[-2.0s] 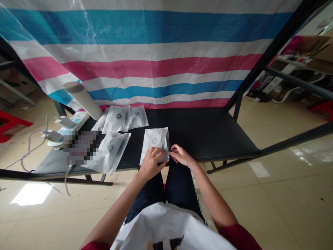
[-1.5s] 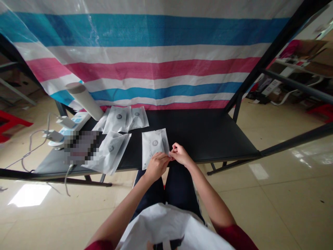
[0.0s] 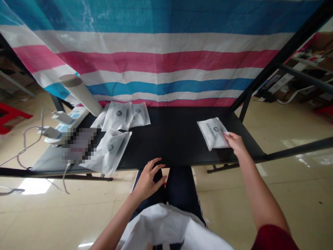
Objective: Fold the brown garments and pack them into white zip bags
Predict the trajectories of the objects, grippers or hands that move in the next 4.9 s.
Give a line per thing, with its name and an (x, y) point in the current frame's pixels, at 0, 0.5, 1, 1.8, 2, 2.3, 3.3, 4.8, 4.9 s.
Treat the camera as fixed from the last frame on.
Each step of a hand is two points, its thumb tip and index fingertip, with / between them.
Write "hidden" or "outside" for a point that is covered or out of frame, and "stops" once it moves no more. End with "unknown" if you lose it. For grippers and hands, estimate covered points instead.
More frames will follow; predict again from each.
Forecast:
white zip bag: (214, 133) (226, 117) stops
white zip bag: (110, 151) (110, 151) (111, 151) (165, 158) (163, 158) (163, 155) (163, 151) (164, 155) (165, 157)
left hand: (165, 176)/(166, 166) (140, 164)/(139, 154) (114, 154)/(111, 145) (176, 136)/(175, 134) (173, 136)/(172, 137) (168, 133)/(169, 134) (164, 145)/(162, 134) (171, 155)/(161, 133) (171, 155)/(161, 133)
right hand: (224, 133)/(223, 133) (212, 126)/(215, 121) (212, 128)/(219, 122) (176, 135)/(174, 135) (175, 135)/(174, 132) (173, 139)/(172, 137) (170, 149)/(169, 149) (179, 138)/(182, 144) (181, 138)/(184, 144)

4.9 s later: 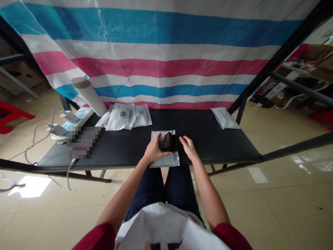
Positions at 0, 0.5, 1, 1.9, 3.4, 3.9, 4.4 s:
left hand: (170, 154)/(161, 132) (161, 149)/(155, 131) (156, 146)/(149, 129) (148, 147)/(146, 141) (148, 132)/(147, 132) (146, 131)/(146, 134) (148, 140)/(148, 140)
right hand: (180, 137)/(183, 143) (184, 136)/(188, 142) (186, 135)/(187, 141) (185, 137)/(186, 138) (184, 129)/(183, 129) (185, 128)/(184, 129) (182, 137)/(183, 135)

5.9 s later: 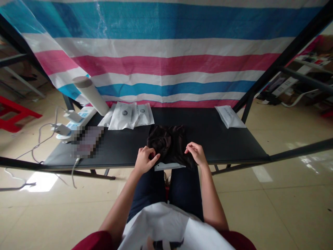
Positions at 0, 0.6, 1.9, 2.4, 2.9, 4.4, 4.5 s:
dark brown garment: (169, 144) (169, 143) (160, 143) stops
left hand: (159, 154)/(154, 158) (167, 147)/(164, 150) (129, 148)/(124, 144) (144, 153)/(143, 140) (140, 150)/(138, 139) (122, 143)/(125, 136) (123, 143)/(125, 136)
right hand: (187, 146)/(187, 150) (179, 150)/(178, 141) (181, 147)/(180, 140) unknown

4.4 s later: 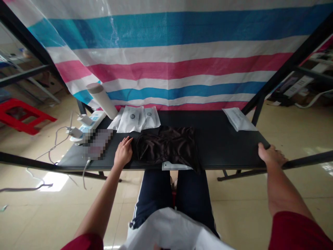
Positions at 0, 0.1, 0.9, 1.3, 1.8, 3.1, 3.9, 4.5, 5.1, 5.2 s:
dark brown garment: (168, 147) (168, 146) (171, 146) (181, 146) (180, 146) (175, 147) (174, 143) stops
left hand: (130, 146)/(133, 139) (131, 146)/(133, 139) (149, 140)/(146, 143) (178, 139)/(176, 140) (174, 155)/(176, 149) (159, 161)/(158, 164) (157, 148)/(152, 143) (158, 141)/(154, 139) (157, 145)/(157, 142) (157, 146)/(158, 142)
right hand: (261, 143)/(271, 146) (261, 143)/(272, 145) (260, 143)/(271, 147) (260, 143)/(271, 147) (255, 143)/(266, 143) (197, 157)/(196, 161) (192, 150)/(198, 154) (190, 142)/(195, 136) (192, 143)/(191, 141) (192, 143)/(192, 142)

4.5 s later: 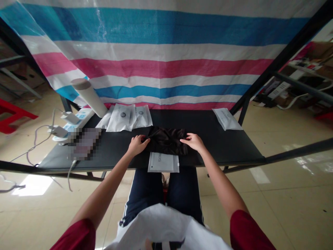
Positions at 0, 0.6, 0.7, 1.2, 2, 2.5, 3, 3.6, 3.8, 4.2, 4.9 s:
dark brown garment: (167, 140) (166, 141) (165, 142) (165, 145) (165, 147) (165, 146) (166, 145) (165, 144) (165, 142) (167, 143) (166, 149)
left hand: (149, 140)/(145, 138) (148, 144)/(149, 141) (148, 145)/(149, 142) (147, 146)/(146, 146) (141, 148)/(146, 149) (148, 145)/(148, 144) (149, 146)/(148, 139) (148, 145)/(147, 140) (150, 144)/(146, 140) (159, 154)/(153, 149) (170, 174)/(164, 164)
right hand: (181, 141)/(186, 135) (183, 142)/(182, 140) (183, 142)/(183, 141) (187, 145)/(184, 146) (185, 142)/(184, 147) (181, 145)/(183, 142) (184, 145)/(187, 140) (184, 144)/(183, 142) (185, 138)/(185, 136) (182, 126)/(183, 121) (164, 132)/(164, 128)

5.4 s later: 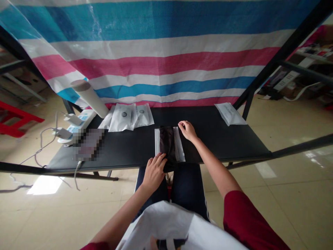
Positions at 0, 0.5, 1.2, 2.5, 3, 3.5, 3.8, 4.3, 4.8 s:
white zip bag: (170, 145) (170, 145) (170, 145) (170, 145) (170, 145) (170, 145) (170, 145) (170, 152) (161, 152)
dark brown garment: (168, 147) (167, 147) (167, 142) (166, 137) (166, 134) (166, 136) (165, 143) (164, 143) (174, 135)
left hand: (162, 171)/(169, 161) (160, 169)/(168, 161) (164, 151)/(161, 145) (163, 149)/(166, 138) (161, 138)/(160, 136) (161, 132)/(160, 136) (163, 135)/(160, 137) (189, 161)/(188, 162) (177, 155)/(172, 155)
right hand: (179, 124)/(178, 124) (175, 171)/(170, 156) (171, 150)/(173, 153) (168, 145)/(165, 139) (169, 140)/(170, 133) (167, 134)/(172, 130) (165, 140)/(169, 135) (164, 144)/(166, 141) (176, 131)/(176, 134)

